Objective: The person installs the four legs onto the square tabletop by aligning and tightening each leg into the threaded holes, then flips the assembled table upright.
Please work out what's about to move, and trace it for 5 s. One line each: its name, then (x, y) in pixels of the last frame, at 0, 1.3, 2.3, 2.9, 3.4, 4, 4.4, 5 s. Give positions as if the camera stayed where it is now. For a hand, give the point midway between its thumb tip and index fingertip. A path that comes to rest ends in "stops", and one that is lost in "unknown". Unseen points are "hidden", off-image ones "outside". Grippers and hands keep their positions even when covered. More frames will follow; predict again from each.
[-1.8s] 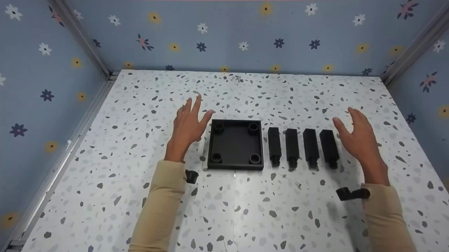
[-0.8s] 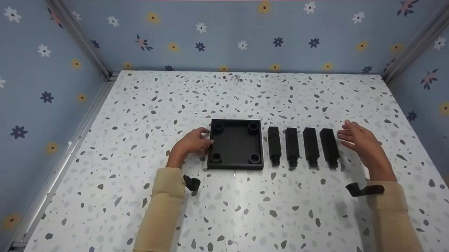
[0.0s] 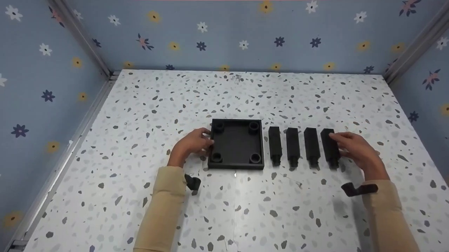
black square table leg: (330, 147) hidden (328, 133) (307, 125) (287, 119) (264, 116) (252, 114) (240, 114)

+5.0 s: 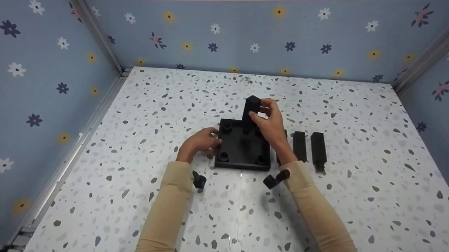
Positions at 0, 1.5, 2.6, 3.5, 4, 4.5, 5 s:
black square table leg: (250, 115) (228, 117) stops
right hand: (249, 104) (227, 103) stops

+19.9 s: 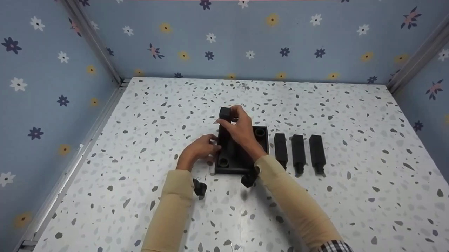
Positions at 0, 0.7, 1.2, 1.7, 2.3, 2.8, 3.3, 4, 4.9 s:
right hand: (218, 113) (218, 113) (218, 113) (218, 112) (218, 112) (223, 111) (234, 112) (251, 115) (277, 118)

